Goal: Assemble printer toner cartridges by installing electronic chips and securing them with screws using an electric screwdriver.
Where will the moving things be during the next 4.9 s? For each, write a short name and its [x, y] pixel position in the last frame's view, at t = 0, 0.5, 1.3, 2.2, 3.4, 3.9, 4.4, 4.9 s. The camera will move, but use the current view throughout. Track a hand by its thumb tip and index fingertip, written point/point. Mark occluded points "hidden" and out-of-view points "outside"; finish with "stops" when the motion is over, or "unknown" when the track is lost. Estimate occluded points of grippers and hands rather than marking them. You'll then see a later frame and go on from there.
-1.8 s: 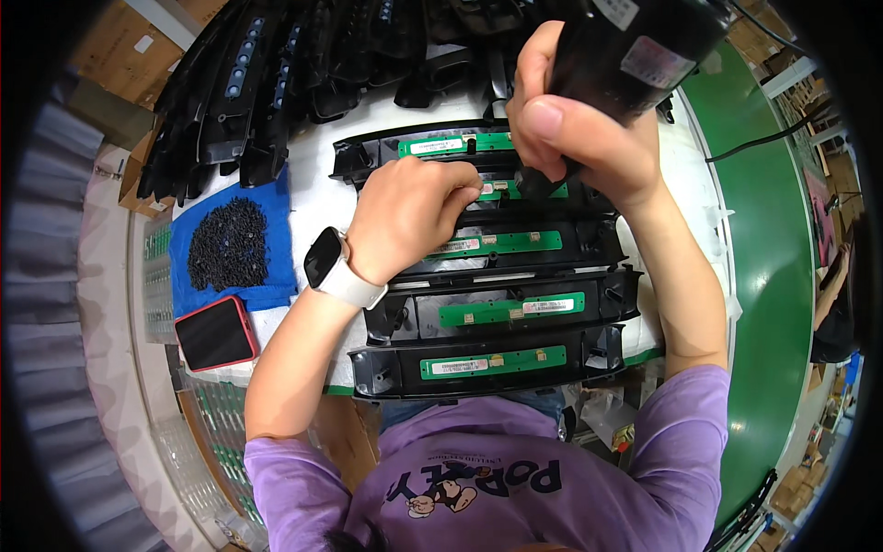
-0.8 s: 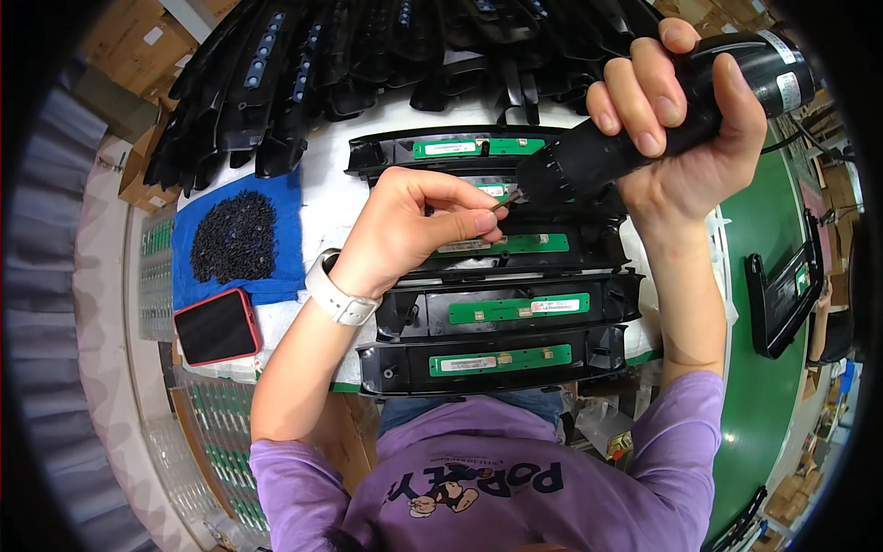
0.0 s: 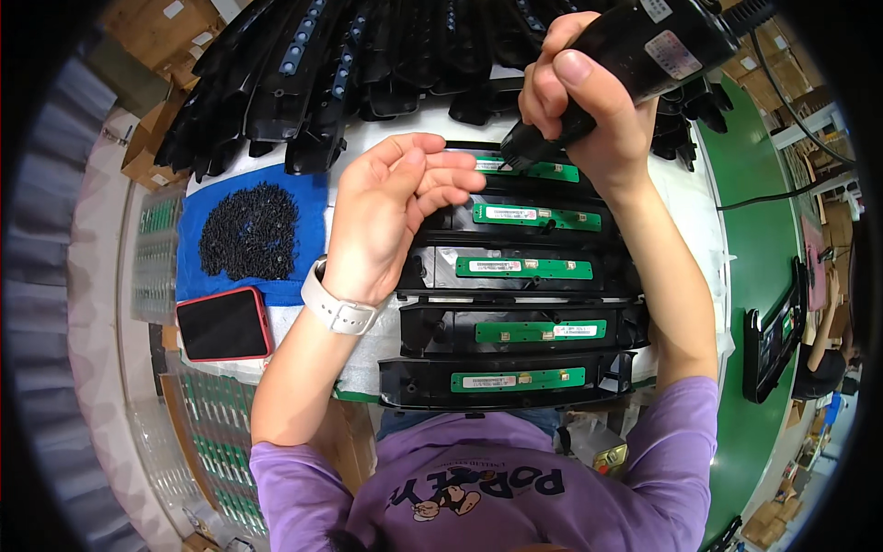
black electric screwdriver: [618, 72] [608, 67] [685, 108] [662, 91] [477, 32] [678, 85] [698, 136] [704, 102]
left hand: [422, 145]/[447, 142] [446, 163]/[468, 170] [474, 162]/[473, 179] [489, 168]/[482, 186] [401, 132]/[423, 141] [453, 148]/[457, 161] [470, 168]/[477, 184] [418, 140]/[444, 138]
right hand: [567, 60]/[546, 39] [539, 52]/[543, 39] [781, 62]/[707, 9] [753, 12]/outside [409, 34]/[432, 57] unknown

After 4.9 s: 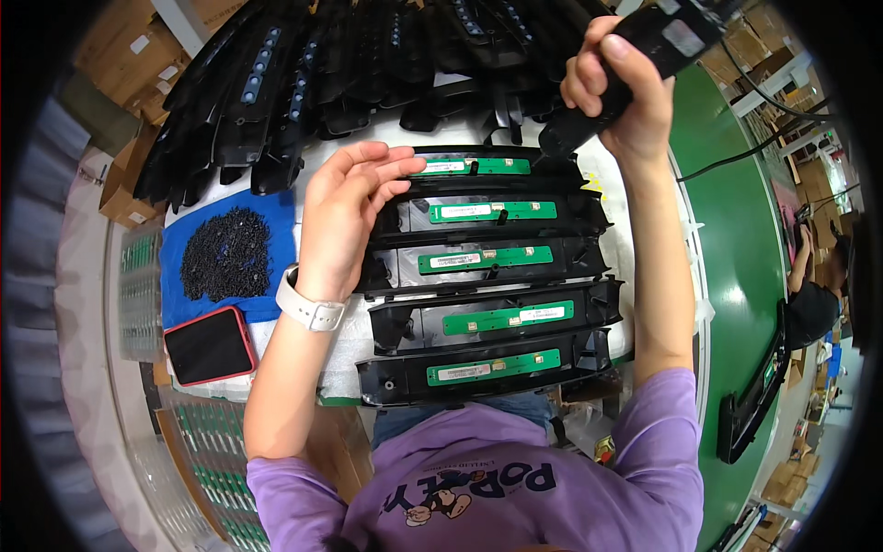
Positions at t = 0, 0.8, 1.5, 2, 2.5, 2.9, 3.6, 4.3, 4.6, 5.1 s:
black electric screwdriver: [632, 72] [603, 70] [633, 135] [617, 127] [582, 107] [557, 106] [631, 131] [588, 116] [511, 87] [471, 89]
left hand: [369, 151]/[393, 147] [403, 162]/[417, 173] [455, 198]/[454, 201] [437, 185]/[449, 192] [394, 159]/[416, 157] [408, 160]/[428, 188] [442, 180]/[442, 202] [421, 163]/[430, 198] [337, 143]/[361, 140] [336, 136]/[357, 129]
right hand: [619, 42]/[588, 31] [561, 56]/[560, 66] [760, 114]/[684, 45] [687, 56]/[616, 36] [528, 112]/[501, 94] [474, 138]/[487, 129] [728, 84]/[656, 38] [675, 40]/[609, 19] [462, 75]/[432, 62] [393, 121]/[408, 118]

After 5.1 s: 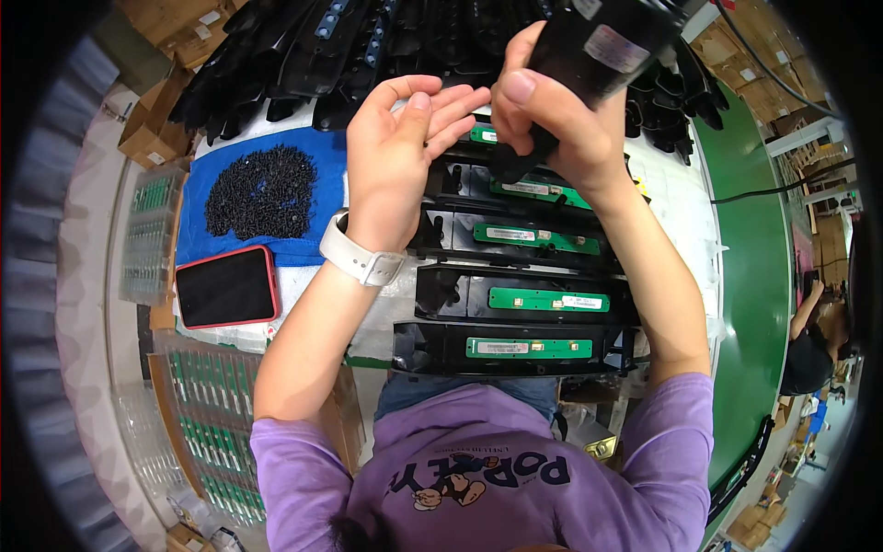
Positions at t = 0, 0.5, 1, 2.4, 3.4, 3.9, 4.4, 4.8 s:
black electric screwdriver: [586, 72] [667, 100] [706, 143] [744, 165] [716, 155] [752, 214] [740, 224] [725, 213]
left hand: [423, 85]/[442, 85] [430, 93]/[469, 103] [503, 128]/[539, 149] [515, 157]/[520, 154] [505, 150]/[519, 167] [546, 195]/[545, 191] [554, 210]/[548, 213] [568, 221]/[561, 207]
right hand: [511, 79]/[515, 82] [636, 88]/[595, 63] [767, 141]/[722, 75] [762, 159]/[738, 132] [681, 141]/[677, 136] [817, 219]/[795, 167] [810, 235]/[791, 182] [794, 198]/[771, 159]

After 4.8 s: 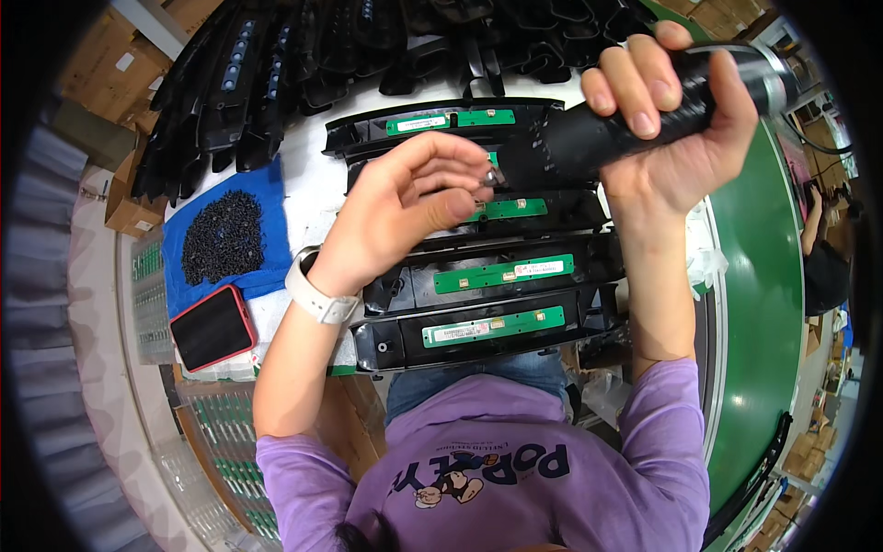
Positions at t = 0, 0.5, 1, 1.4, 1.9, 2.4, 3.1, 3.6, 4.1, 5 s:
black electric screwdriver: [644, 117] [609, 94] [592, 105] [636, 138] [625, 137] [654, 119] [645, 152] [608, 139] [549, 114] [515, 104]
left hand: [472, 186]/[472, 174] [449, 231]/[465, 197] [445, 214]/[451, 204] [266, 203]/[257, 202] [218, 219]/[216, 220] [326, 156]/[356, 154] [442, 210]/[458, 206] [439, 222]/[448, 220] [346, 173]/[368, 157] [391, 179]/[403, 183]
right hand: [730, 69]/[674, 30] [551, 95]/[528, 81] [494, 155]/[504, 124] [717, 121]/[637, 69] [641, 148]/[583, 96] [734, 104]/[634, 32] [798, 185]/[702, 50] [741, 89]/[633, 20] [529, 134]/[465, 88] [403, 184]/[431, 150]

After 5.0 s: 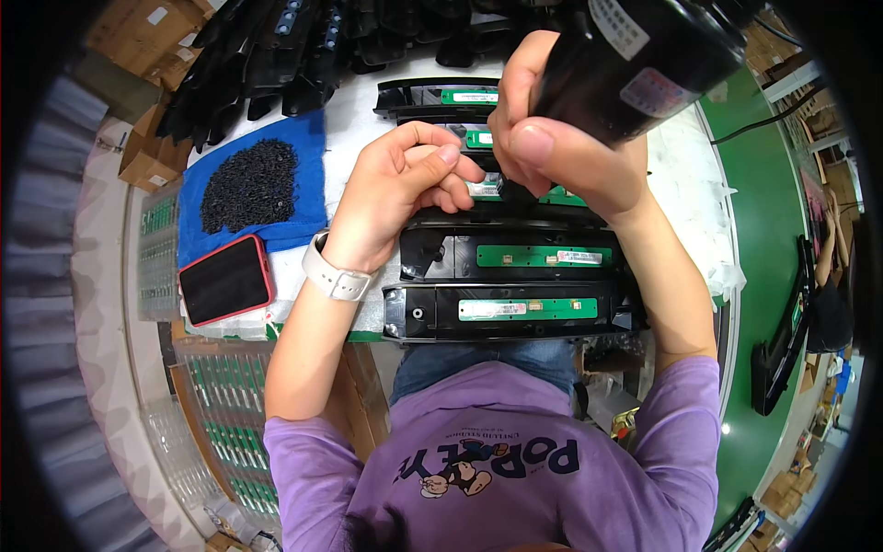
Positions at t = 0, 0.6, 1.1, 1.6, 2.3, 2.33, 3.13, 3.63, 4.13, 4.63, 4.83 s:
black electric screwdriver: [618, 83] [689, 122] [677, 120] [545, 54] [517, 49] [514, 51] [635, 81] [691, 115] [697, 115] [741, 132] [743, 133]
left hand: [451, 141]/[461, 148] [491, 170]/[484, 179] [475, 168]/[476, 184] [361, 116]/[383, 105] [368, 115]/[390, 107] [370, 115]/[392, 108] [443, 141]/[476, 152] [461, 165]/[473, 176] [473, 190]/[479, 189] [456, 164]/[460, 159] [457, 170]/[456, 162]
right hand: [505, 133]/[522, 111] [798, 126]/[743, 60] [788, 107]/[721, 34] [459, 83]/[446, 53] [408, 118]/[435, 97] [407, 119]/[434, 98] [756, 77]/outside [806, 132]/[736, 40] [765, 83]/[700, 25] [775, 137]/[731, 96] [725, 133]/[686, 95]

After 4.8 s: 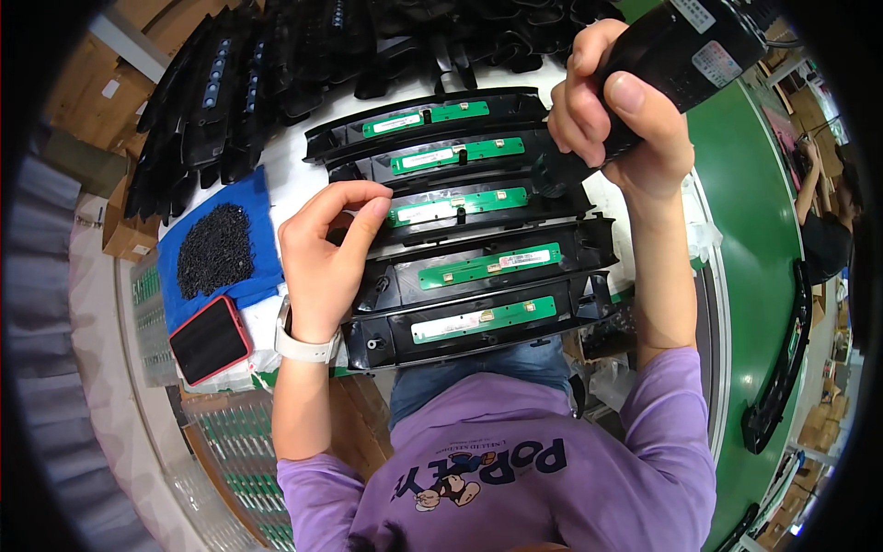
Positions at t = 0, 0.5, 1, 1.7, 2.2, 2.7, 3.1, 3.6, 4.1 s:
black electric screwdriver: [648, 80] [631, 88] [660, 127] [596, 178] [633, 207] [628, 210] [615, 199] [609, 235] [585, 548]
left hand: [381, 203]/[380, 194] [393, 208]/[394, 202] [386, 192]/[393, 204] [422, 234]/[419, 223] [464, 318]/[455, 250] [464, 318]/[469, 280] [466, 304]/[468, 280] [476, 302]/[465, 280] [219, 242]/[204, 246]
right hand: [624, 88]/[575, 61] [572, 103]/[564, 96] [611, 79]/[561, 64] [768, 93]/outside [766, 155]/[661, 88] [672, 262]/[598, 152] [599, 231]/[572, 163] [604, 273]/[579, 184] outside

